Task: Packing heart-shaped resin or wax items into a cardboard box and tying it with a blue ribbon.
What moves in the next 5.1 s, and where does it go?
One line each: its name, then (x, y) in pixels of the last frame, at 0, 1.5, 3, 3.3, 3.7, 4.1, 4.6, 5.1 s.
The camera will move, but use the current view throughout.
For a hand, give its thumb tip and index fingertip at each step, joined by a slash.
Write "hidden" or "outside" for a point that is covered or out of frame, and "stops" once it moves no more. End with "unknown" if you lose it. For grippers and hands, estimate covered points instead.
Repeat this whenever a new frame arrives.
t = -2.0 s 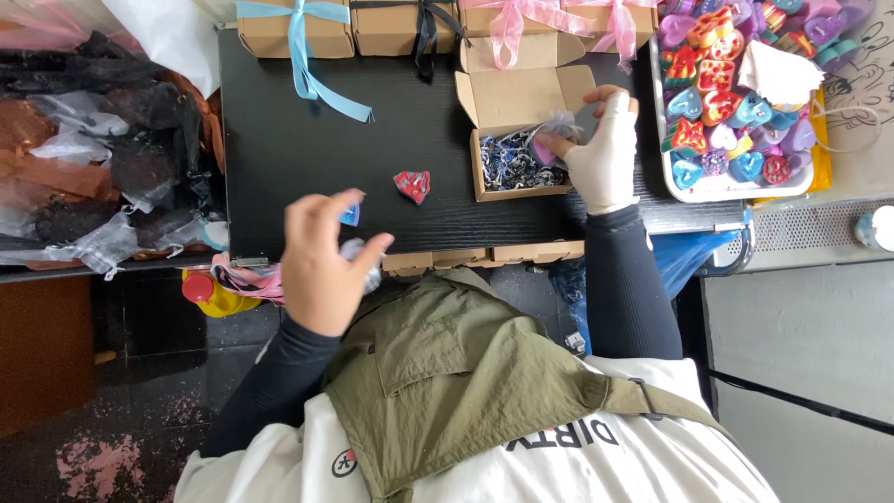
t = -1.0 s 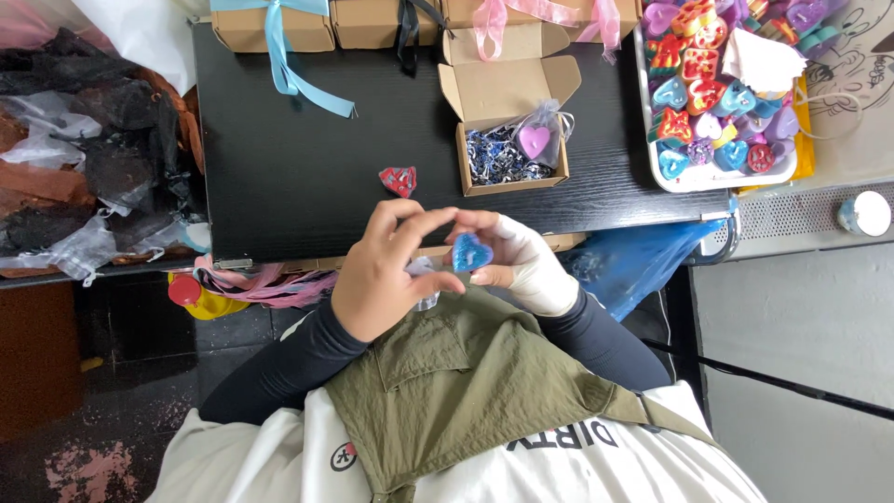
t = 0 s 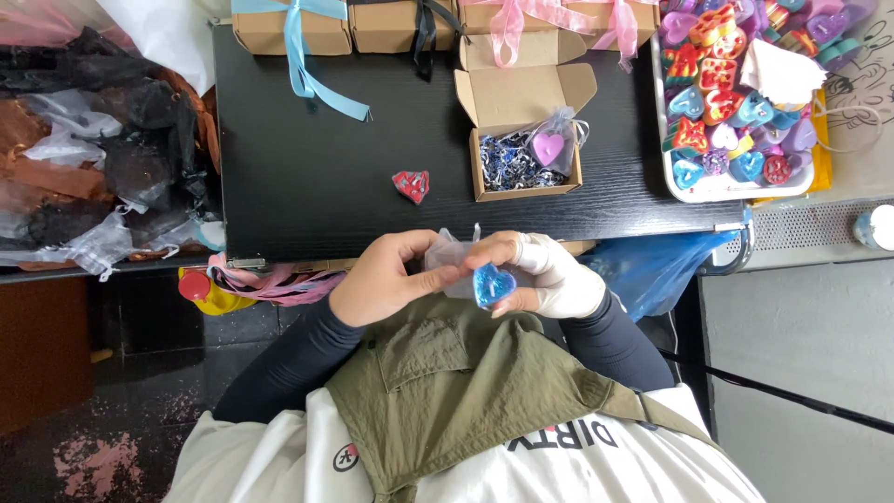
blue heart candle: (492, 285) (474, 300) (471, 284) (494, 272) (488, 268) (449, 265) (455, 293) (441, 302)
white organza pouch: (450, 261) (437, 264) (438, 255) (450, 253) (453, 260) (449, 267) (455, 283) (447, 287)
left hand: (451, 269)/(453, 258) (441, 273)/(441, 219) (452, 271)/(437, 233) (454, 275)/(450, 240) (456, 277)/(450, 242) (474, 295)/(471, 255) (460, 294)/(468, 267) (407, 227)/(458, 219)
right hand: (496, 313)/(476, 262) (470, 330)/(456, 277) (464, 317)/(460, 262) (477, 304)/(483, 248) (481, 288)/(486, 243) (467, 295)/(476, 262) (474, 288)/(480, 267) (493, 295)/(508, 283)

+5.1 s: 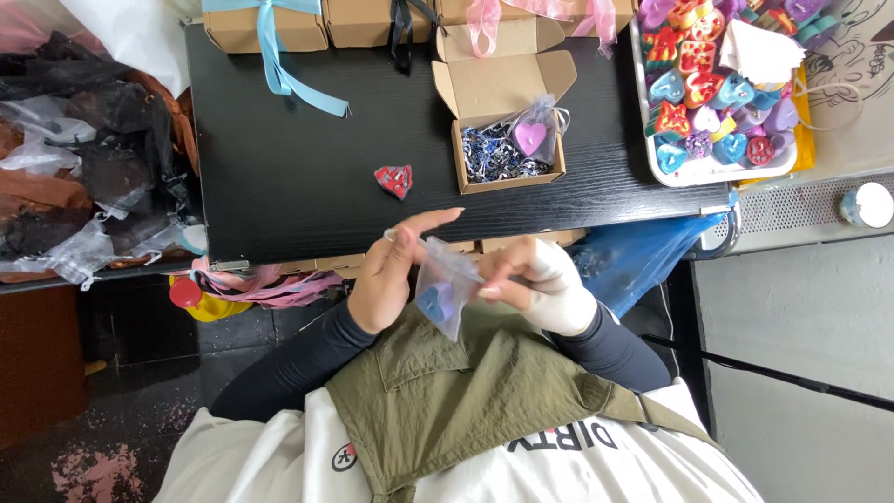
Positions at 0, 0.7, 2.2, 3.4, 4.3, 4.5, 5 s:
blue heart candle: (437, 302) (446, 272) hidden (489, 130) stops
red patterned heart candle: (394, 180) (394, 180) (394, 180) (518, 240) (485, 280) (476, 255) (485, 222)
white organza pouch: (443, 286) (451, 259) (487, 116) (486, 124) stops
black organza pouch: hidden hidden hidden (412, 232) (414, 194) (422, 190) (437, 199)
left hand: (402, 227)/(453, 217) (410, 215)/(435, 214) (431, 204)/(392, 147) (444, 244)/(436, 171) (403, 198)/(413, 194) (408, 201)/(426, 202) (435, 219)/(452, 235)
right hand: (490, 293)/(504, 281) (461, 276)/(459, 247) (463, 197)/(485, 128) (530, 270)/(506, 224) (487, 308)/(473, 269) (473, 289)/(477, 246) (467, 250)/(495, 212)

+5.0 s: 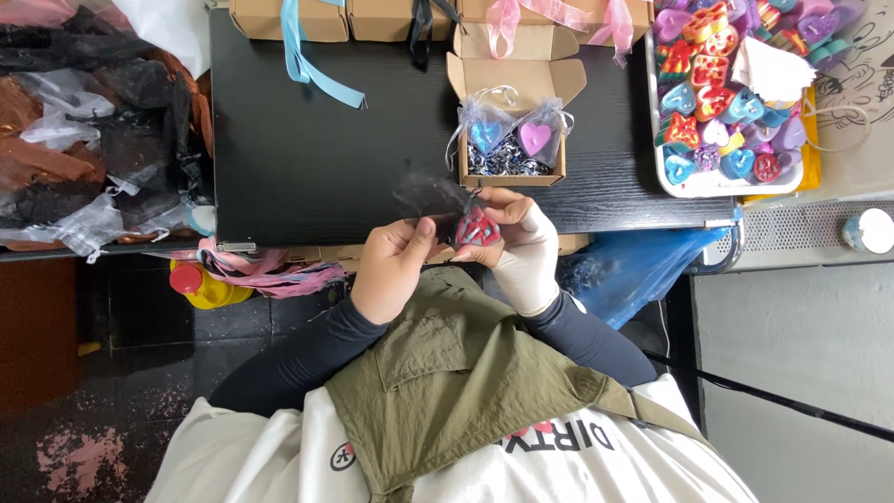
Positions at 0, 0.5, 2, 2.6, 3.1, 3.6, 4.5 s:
red patterned heart candle: (478, 229) (500, 246) (468, 249) (464, 243) (463, 242) (461, 288) (426, 268)
black organza pouch: (433, 203) (445, 229) (445, 252) (445, 247) (449, 246) (464, 279) (431, 259)
left hand: (430, 222)/(446, 240) (405, 221)/(430, 232) (469, 287)/(481, 235) (473, 275)/(475, 229) (475, 276)/(478, 222) (453, 265)/(484, 263) (413, 208)/(432, 207)
right hand: (460, 255)/(489, 219) (496, 263)/(503, 227) (472, 296)/(490, 260) (459, 276)/(474, 257) (464, 257)/(480, 246) (471, 289)/(491, 268) (451, 302)/(468, 297)

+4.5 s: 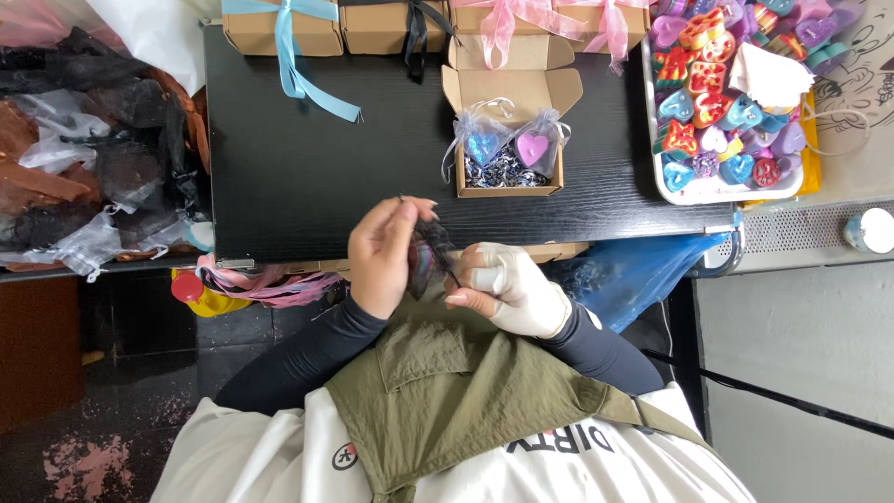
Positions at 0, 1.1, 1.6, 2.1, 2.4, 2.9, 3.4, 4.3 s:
blue heart candle: (482, 147) (482, 147) (450, 175) (434, 195) stops
red patterned heart candle: (425, 268) (541, 163) (486, 188) (470, 205) (461, 215) stops
white organza pouch: (479, 140) (479, 140) (446, 168) (429, 188) stops
black organza pouch: (429, 258) (555, 160) (484, 184) (462, 200) (462, 206) stops
open cardboard box with shredded filler: (510, 129) (517, 119) (475, 155) (463, 172) stops
left hand: (410, 208)/(429, 207) (483, 193)/(491, 175) (420, 235)/(444, 217) (397, 218)/(387, 201) (403, 221)/(397, 223) (424, 216)/(413, 221) (440, 234)/(416, 219) (439, 225)/(424, 222)
right hand: (450, 301)/(467, 297) (554, 167)/(575, 139) (476, 192)/(475, 160) (457, 208)/(470, 190) (474, 205)/(497, 187) (477, 234)/(505, 209) (473, 244)/(488, 239) (475, 235)/(501, 196)

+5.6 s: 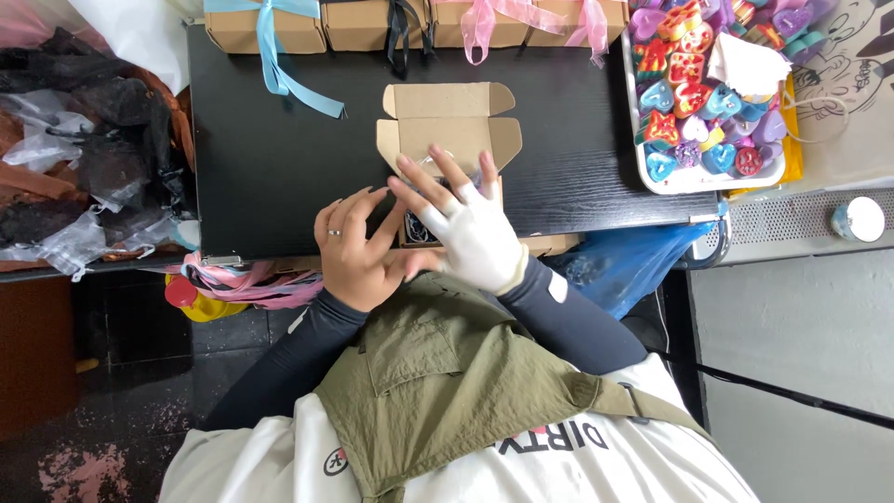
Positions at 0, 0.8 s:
left hand: (421, 245)/(401, 198) (422, 271)/(400, 169)
right hand: (397, 270)/(395, 181) (414, 279)/(411, 189)

